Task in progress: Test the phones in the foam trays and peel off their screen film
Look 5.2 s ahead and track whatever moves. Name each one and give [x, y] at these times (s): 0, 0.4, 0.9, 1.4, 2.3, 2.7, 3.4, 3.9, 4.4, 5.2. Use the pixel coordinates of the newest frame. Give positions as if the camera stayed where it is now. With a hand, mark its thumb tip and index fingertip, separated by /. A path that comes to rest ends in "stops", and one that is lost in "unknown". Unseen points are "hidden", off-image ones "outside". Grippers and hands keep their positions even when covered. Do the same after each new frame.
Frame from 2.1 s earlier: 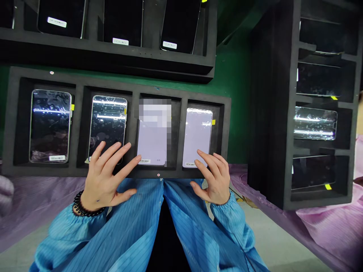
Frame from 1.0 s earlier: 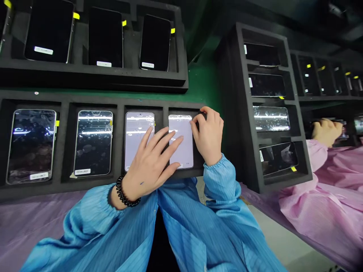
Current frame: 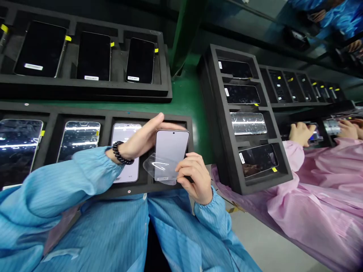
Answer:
smartphone with screen film and yellow tab: [171, 156] [171, 160] [152, 188] [156, 185] [147, 206] [143, 201] [147, 170] [173, 149] [165, 149] [165, 149]
smartphone with pen-marked screen film: [126, 151] [126, 151] [126, 151] [126, 151] [126, 151] [126, 151] [126, 151] [126, 151] [126, 151] [118, 159]
left hand: [164, 112]/[182, 129] [161, 107]/[194, 141] [136, 121]/[182, 146] [148, 130]/[179, 144] [143, 168]/[171, 184] [138, 153]/[174, 181] [130, 138]/[152, 139] [144, 153]/[133, 131] [140, 154]/[119, 122] [107, 144]/[135, 142]
right hand: [181, 181]/[176, 178] [172, 206]/[171, 202] outside/[175, 265] [167, 165]/[167, 168] [149, 200]/[162, 201] [164, 155]/[147, 161] [181, 157]/[169, 146] [184, 147]/[193, 129] [141, 134]/[147, 136] [129, 114]/[130, 108]

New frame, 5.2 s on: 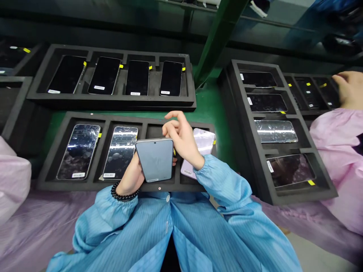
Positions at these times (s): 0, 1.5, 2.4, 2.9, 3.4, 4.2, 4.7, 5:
smartphone with pen-marked screen film: [155, 159] [162, 170] [171, 177] [172, 183] [181, 179] [181, 177] [179, 173] [175, 171]
left hand: [147, 146]/[166, 146] [146, 153]/[179, 158] [153, 164]/[182, 169] [152, 168]/[188, 182] unknown
right hand: [168, 123]/[169, 118] [208, 145]/[205, 133] [177, 182]/[187, 191] [188, 219]/[192, 211] [178, 166]/[181, 175] [190, 139]/[177, 143] [179, 156]/[175, 136] [187, 160]/[181, 142]

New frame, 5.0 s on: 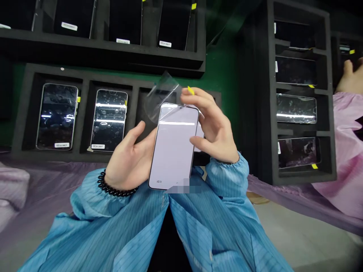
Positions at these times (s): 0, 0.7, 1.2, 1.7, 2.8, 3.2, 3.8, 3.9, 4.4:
smartphone with pen-marked screen film: [174, 147] [156, 121] stops
left hand: [143, 120]/[177, 119] [136, 160]/[145, 132] [139, 168]/[143, 141] [139, 170]/[143, 141] [139, 170]/[142, 145] [135, 166]/[139, 141] [133, 167]/[138, 141] [133, 168]/[139, 141] [154, 132]/[165, 108]
right hand: [191, 132]/[185, 108] [196, 159]/[191, 147] [188, 160]/[184, 146] [188, 159]/[184, 146] [190, 159]/[185, 146] [189, 159]/[189, 143] [189, 159]/[186, 145] [191, 160]/[187, 147] [209, 137]/[206, 124]

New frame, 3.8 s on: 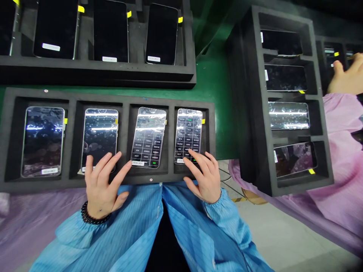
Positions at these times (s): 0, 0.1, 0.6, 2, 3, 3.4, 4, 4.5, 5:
black four-slot foam tray: [124, 138] [124, 138] [124, 138] [126, 141] [151, 135] stops
left hand: [126, 190]/[130, 163] [126, 192]/[131, 163] [146, 154]/[155, 128] unknown
right hand: [185, 174]/[182, 160] [187, 176]/[182, 162] [204, 150]/[200, 137] [192, 167]/[195, 150] [157, 145]/[143, 137] [160, 145]/[140, 136] [142, 159]/[133, 152] [139, 156]/[129, 151] [137, 134]/[120, 121]

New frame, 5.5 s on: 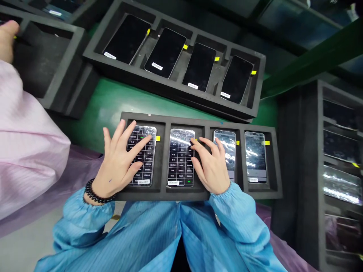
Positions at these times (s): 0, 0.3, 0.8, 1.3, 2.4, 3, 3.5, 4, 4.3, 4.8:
left hand: [144, 160]/[151, 135] [133, 163]/[134, 130] [117, 178]/[130, 148] [163, 184]/[173, 145] [175, 193]/[178, 152] [119, 207]/[120, 185] [124, 205]/[124, 183] [123, 207]/[119, 183] [123, 208]/[122, 183] [118, 211]/[118, 184]
right hand: [194, 157]/[191, 149] [202, 159]/[194, 150] [195, 179]/[185, 176] [189, 138]/[183, 130] [210, 127]/[200, 124] [179, 198]/[173, 181] [176, 197]/[169, 179] [176, 197]/[170, 178] [177, 197]/[170, 179] [185, 202]/[180, 176]

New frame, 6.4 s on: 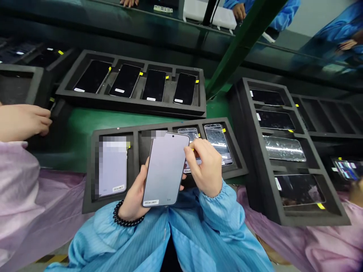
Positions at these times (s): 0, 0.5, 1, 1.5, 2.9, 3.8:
smartphone with screen film and yellow tab: [166, 170] [168, 181] [174, 180] [173, 179] [170, 181] [170, 176]
left hand: [145, 160]/[168, 155] [148, 170]/[185, 177] unknown
right hand: [186, 146]/[188, 158] [184, 217]/[184, 214] [172, 180]/[175, 184] [198, 147]/[176, 139] [173, 154]/[169, 132] [169, 165]/[164, 131]

